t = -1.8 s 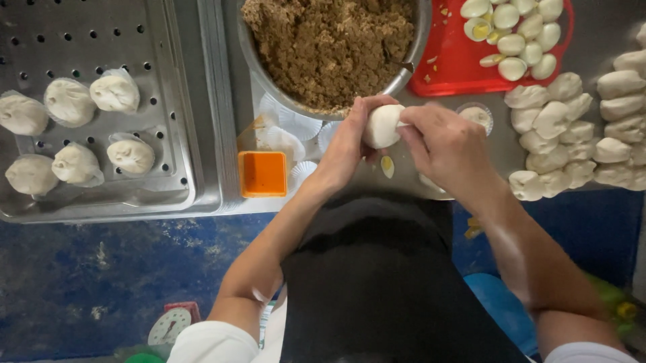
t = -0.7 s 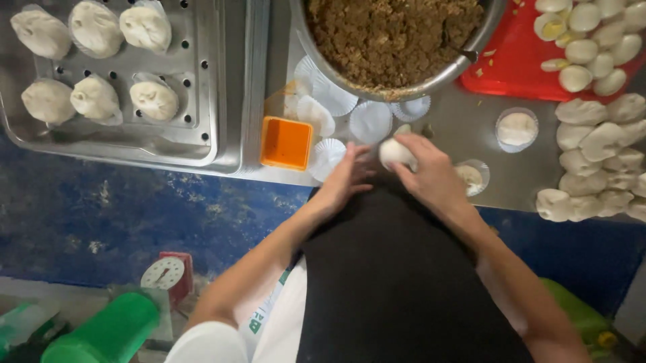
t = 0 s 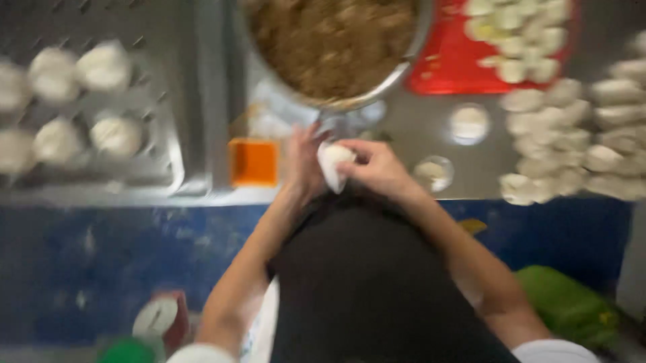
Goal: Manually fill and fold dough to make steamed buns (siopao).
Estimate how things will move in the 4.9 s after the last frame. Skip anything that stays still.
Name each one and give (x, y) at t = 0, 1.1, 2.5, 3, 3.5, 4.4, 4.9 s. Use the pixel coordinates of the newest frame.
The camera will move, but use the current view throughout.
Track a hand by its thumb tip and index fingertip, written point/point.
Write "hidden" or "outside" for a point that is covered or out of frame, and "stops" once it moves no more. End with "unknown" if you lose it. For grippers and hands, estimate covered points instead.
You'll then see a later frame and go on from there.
pleated white bun: (338, 161) (308, 177) outside hidden hidden outside outside
white bun on paper liner: (469, 124) (428, 121) hidden outside stops
white bun on paper liner: (433, 173) (432, 156) outside outside stops
white dough piece: (517, 189) (517, 189) (517, 189) (517, 189) (470, 83) (253, 173) (315, 159)
left hand: (295, 127)/(322, 120) (322, 154)/(342, 166) outside outside (117, 57)/(133, 21) outside (252, 41)/(296, 25)
right hand: (341, 167)/(335, 147) (426, 129)/(431, 108) (32, 72)/outside (333, 89)/(343, 69) (470, 93)/(489, 84) (237, 4)/outside (338, 173)/(347, 157)

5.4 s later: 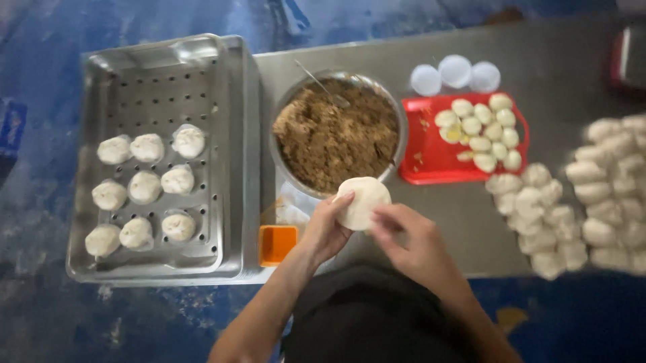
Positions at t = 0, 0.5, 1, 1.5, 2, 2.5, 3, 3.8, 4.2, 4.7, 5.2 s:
white dough piece: (362, 203) (335, 202) (309, 228) (307, 231) (297, 212) (282, 168) (273, 199) (311, 169) (320, 166) stops
metal spoon: hidden hidden (373, 167) (358, 140) (316, 159) (297, 166) (302, 181) (319, 160) (340, 173) (347, 164) (336, 166)
left hand: (349, 191)/(365, 187) (336, 197)/(348, 191) (317, 232)/(319, 218) (313, 234)/(316, 225) (303, 214)/(307, 209) (284, 169)/(290, 163) (279, 201)/(282, 195) (318, 172)/(314, 159) (322, 163)/(323, 156) (334, 166)/(326, 154) (333, 170)/(325, 155)
right hand: (373, 232)/(374, 215) (355, 219)/(356, 187) (396, 173)/(408, 169) (397, 158)/(399, 156) (354, 170)/(349, 173) (345, 191)/(337, 179) (336, 192)/(332, 195) (355, 188)/(352, 176) (359, 182)/(357, 169) (366, 184)/(366, 173) (362, 186)/(361, 176)

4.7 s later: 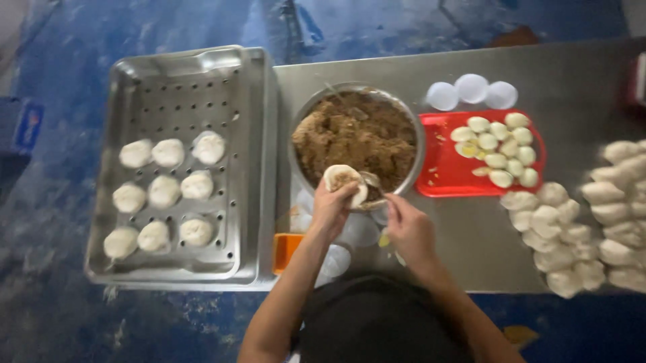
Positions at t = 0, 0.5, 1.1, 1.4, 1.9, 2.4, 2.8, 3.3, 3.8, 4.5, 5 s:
white dough piece: (345, 186) (343, 188) (338, 205) (329, 221) (357, 224) (371, 233) (369, 240) (365, 219) (378, 229) (385, 243) (385, 251)
metal spoon: (378, 189) (364, 191) (384, 185) (379, 179) stops
boiled egg slice: (395, 268) (395, 268) (395, 268) (395, 268) (405, 252) (373, 228) (365, 236) (363, 217) (377, 226) hidden hidden
left hand: (354, 186)/(346, 173) (353, 189)/(344, 175) (334, 204)/(333, 193) (328, 218)/(330, 208) (342, 216)/(355, 206) (376, 234)/(378, 220) (373, 242)/(376, 224) (366, 225)/(361, 207) (382, 239)/(380, 218) (388, 246)/(395, 224) (382, 258)/(397, 224)
right hand: (389, 206)/(387, 194) (384, 207)/(382, 196) (403, 201)/(411, 181) (425, 231)/(424, 225) (401, 257)/(409, 253) (384, 243)/(383, 231) (380, 233)/(379, 225) (388, 234)/(393, 228) (400, 240)/(405, 232) (401, 246)/(403, 235) (395, 252)/(392, 237)

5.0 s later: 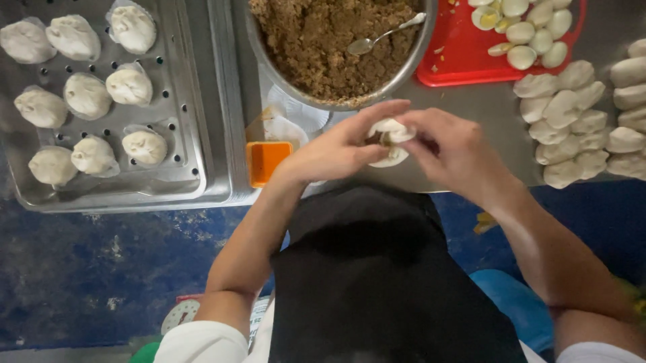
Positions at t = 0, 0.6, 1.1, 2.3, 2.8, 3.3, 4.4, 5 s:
white dough piece: (390, 141) (380, 121) (386, 122) (393, 122) (383, 116) (376, 122) (343, 127) (395, 137)
left hand: (385, 151)/(408, 104) (379, 128)/(380, 90) (375, 116)/(376, 87) (336, 89)/(400, 76) (342, 87)/(400, 88) (352, 100)/(389, 96) (294, 109)/(353, 90) (361, 156)/(348, 156)
right hand: (402, 142)/(400, 123) (392, 133)/(402, 124) (396, 130)/(399, 119) (414, 125)/(416, 115) (399, 125)/(408, 104) (386, 131)/(390, 112) (356, 157)/(364, 99) (388, 144)/(395, 122)

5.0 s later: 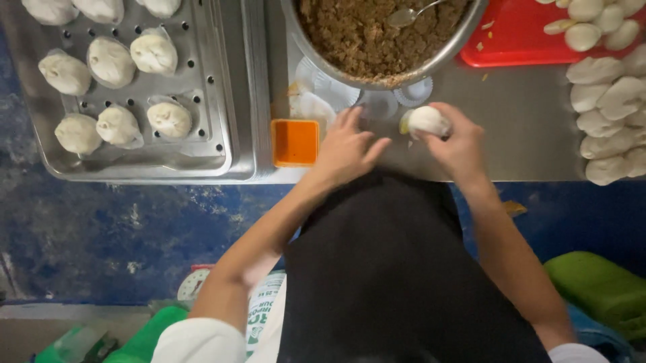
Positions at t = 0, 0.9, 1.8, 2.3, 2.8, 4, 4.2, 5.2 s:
white dough piece: (427, 123) (548, 129) (510, 147) stops
white dough piece: (621, 98) (621, 98) (446, 125) (392, 110) (363, 146) (304, 115) (305, 113) (299, 47)
metal spoon: (422, 9) (422, 9) (422, 9) (422, 9) (422, 9) (345, 79) (346, 81) (350, 52)
white paper liner: (378, 104) (544, 111) (510, 138) stops
left hand: (387, 141)/(373, 140) (455, 117)/(475, 96) (408, 52)/(460, 47) (349, 39)/outside (372, 156)/(383, 136) (312, 121)/(312, 112) (312, 120)/(313, 109) (287, 54)/(301, 45)
right hand: (417, 130)/(427, 106) (523, 138)/(570, 118) (445, 132)/(449, 110) (394, 70)/(481, 5) (395, 110)/(396, 101) (352, 78)/(349, 79) (355, 77)/(349, 77) (375, 73)/(361, 55)

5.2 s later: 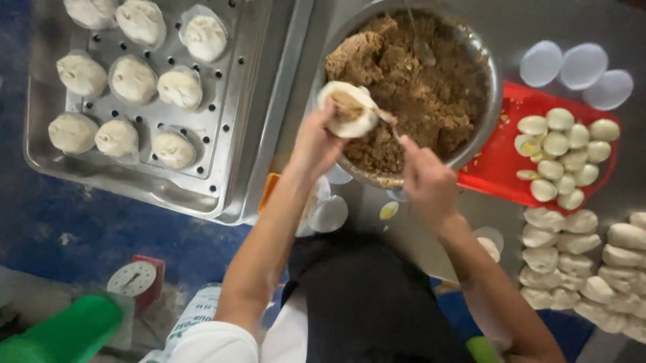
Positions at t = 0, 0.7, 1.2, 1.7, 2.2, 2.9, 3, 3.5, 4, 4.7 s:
white dough piece: (348, 109) (347, 134) (366, 117) (373, 117) (376, 129) (352, 204) (353, 202) (390, 222) (393, 234) (422, 219)
metal spoon: (393, 129) (384, 131) (402, 126) (413, 128) (451, 128) (463, 158) stops
boiled egg slice: (389, 211) (389, 211) (389, 211) (389, 211) (389, 211) (402, 212) (401, 211) (408, 249) (401, 250) (433, 256)
left hand: (330, 103)/(345, 96) (338, 128)/(346, 118) (372, 114)/(369, 97) (379, 115)/(374, 99) (370, 112)/(378, 106) (350, 195)/(358, 183) (350, 195)/(359, 187) (391, 222)/(399, 199) (396, 234)/(404, 211) (420, 232)/(422, 193)
right hand: (408, 156)/(402, 136) (398, 150)/(389, 139) (414, 163)/(413, 140) (424, 163)/(425, 141) (448, 155)/(451, 136) (394, 203)/(401, 199) (393, 205)/(402, 199) (407, 242)/(414, 227) (408, 261)/(412, 247) (435, 251)/(447, 236)

